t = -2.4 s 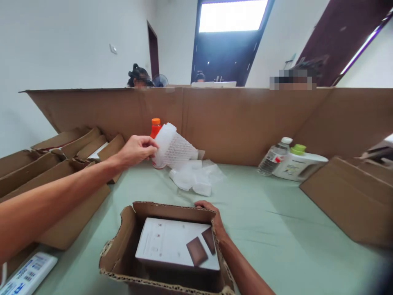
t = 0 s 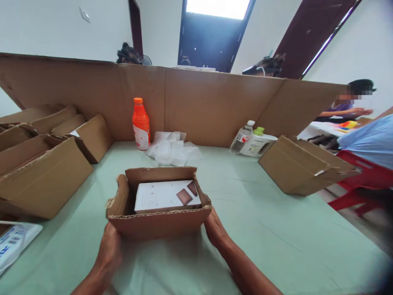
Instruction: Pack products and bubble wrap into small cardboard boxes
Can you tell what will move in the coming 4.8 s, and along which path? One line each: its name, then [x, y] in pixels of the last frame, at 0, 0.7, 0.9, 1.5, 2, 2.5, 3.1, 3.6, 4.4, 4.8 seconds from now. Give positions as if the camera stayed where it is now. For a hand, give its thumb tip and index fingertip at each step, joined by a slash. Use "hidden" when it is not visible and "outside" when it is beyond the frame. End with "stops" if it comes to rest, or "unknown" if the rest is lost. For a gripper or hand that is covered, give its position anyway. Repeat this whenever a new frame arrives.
cardboard box with white carton: [160, 205] [231, 178] [225, 180] stops
bubble wrap sheet: [170, 151] [170, 151] [170, 151] [170, 151] [148, 195] [153, 206] [159, 212] [159, 218] stops

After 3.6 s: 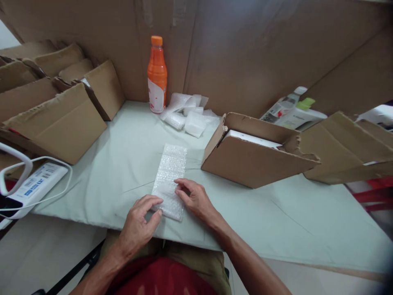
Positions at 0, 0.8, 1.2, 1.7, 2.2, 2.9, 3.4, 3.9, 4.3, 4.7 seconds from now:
bubble wrap sheet: [170, 180] [170, 177] [169, 179] [166, 184] [165, 191] [162, 196] [174, 209] [214, 207] [291, 123] [236, 133]
left hand: [161, 211]/[164, 203] [150, 217]/[158, 204] [155, 201]/[159, 190] [152, 204]/[157, 195] [151, 207]/[157, 197] [158, 202]/[151, 181] [176, 219]/[180, 198] [196, 207]/[200, 192] [210, 173]/[210, 151] [206, 179]/[210, 154]
right hand: [178, 190]/[173, 182] [170, 212]/[161, 207] [177, 210]/[170, 202] [174, 211]/[168, 203] [173, 211]/[168, 202] [171, 209]/[169, 198] [186, 210]/[187, 202] [241, 210]/[241, 207] [330, 112]/[334, 108] [245, 120]/[246, 121]

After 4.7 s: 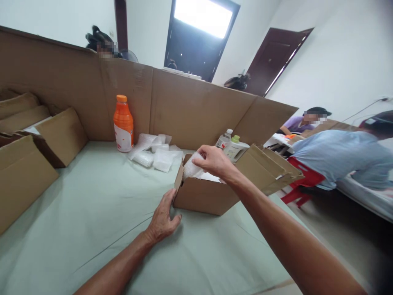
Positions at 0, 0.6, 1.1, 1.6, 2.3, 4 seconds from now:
cardboard box with white carton: [207, 190] [207, 190] [207, 190] [207, 190] [207, 190] [294, 243]
bubble wrap sheet: [193, 166] [187, 168] [186, 170] [187, 174] hidden [218, 223]
left hand: [176, 216]/[176, 189] [176, 216]/[176, 191] [176, 215]/[176, 191] [176, 216]/[178, 192] [179, 207]/[171, 184] [215, 269]/[206, 231]
right hand: [196, 160]/[197, 160] [187, 168]/[188, 167] [187, 171]/[188, 173] [189, 179]/[187, 182] [238, 203]/[237, 193] [277, 271]/[276, 253]

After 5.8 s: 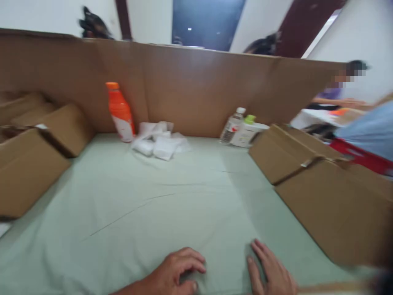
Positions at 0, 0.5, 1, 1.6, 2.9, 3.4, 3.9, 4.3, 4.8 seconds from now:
cardboard box with red snack packs: [28, 172] [28, 172] outside [113, 183] hidden [109, 163] [121, 161] stops
bubble wrap sheet: [166, 147] [166, 147] [166, 147] [166, 147] [166, 147] [170, 147] [177, 211] stops
left hand: [200, 292]/[207, 276] [103, 200]/[114, 188] outside [67, 206]/[64, 183] unknown

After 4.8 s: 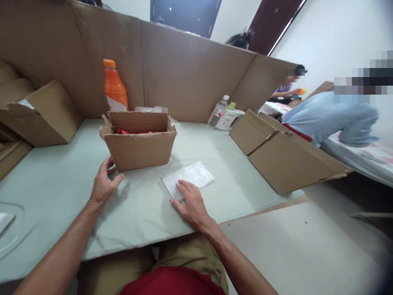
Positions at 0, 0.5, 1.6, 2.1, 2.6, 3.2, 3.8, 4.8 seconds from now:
bubble wrap sheet: [188, 179] [187, 179] [186, 192] [193, 199] [192, 204] [182, 196] [176, 194] [168, 203]
left hand: [122, 173]/[113, 156] [146, 192]/[148, 182] [174, 219]/[179, 200] [181, 222]/[188, 211] [176, 224]/[185, 217] [167, 212]/[167, 212] [156, 204]/[151, 191] [164, 233]/[175, 217]
right hand: [174, 199]/[174, 189] [174, 194]/[178, 188] [198, 219]/[194, 218] unknown

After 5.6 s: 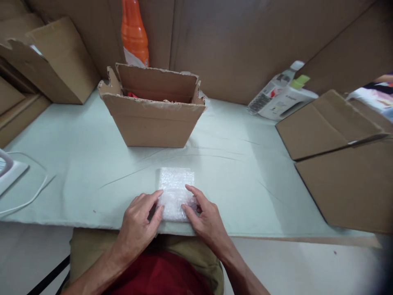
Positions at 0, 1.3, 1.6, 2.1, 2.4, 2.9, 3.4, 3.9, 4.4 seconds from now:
cardboard box with red snack packs: [152, 108] [152, 108] [152, 108] [152, 108] [152, 108] [160, 109] [161, 108] [158, 112] [158, 115]
bubble wrap sheet: [176, 193] [179, 199] [174, 205] [179, 209] [186, 198] [186, 192] [250, 85] [150, 88] [161, 87]
left hand: [160, 204]/[164, 193] [168, 195]/[170, 179] [164, 208]/[167, 177] [167, 192]/[176, 175] [129, 103]/[128, 63] [128, 137]/[139, 129] [131, 138]/[136, 132] [131, 140]/[136, 136] [130, 141]/[135, 136]
right hand: [187, 204]/[185, 186] [186, 198]/[188, 188] [185, 208]/[184, 202] [181, 200]/[182, 204] [190, 190]/[189, 194] [191, 186]/[187, 191] [249, 89]/[244, 90] [160, 82]/[162, 89] [167, 83]/[166, 88]

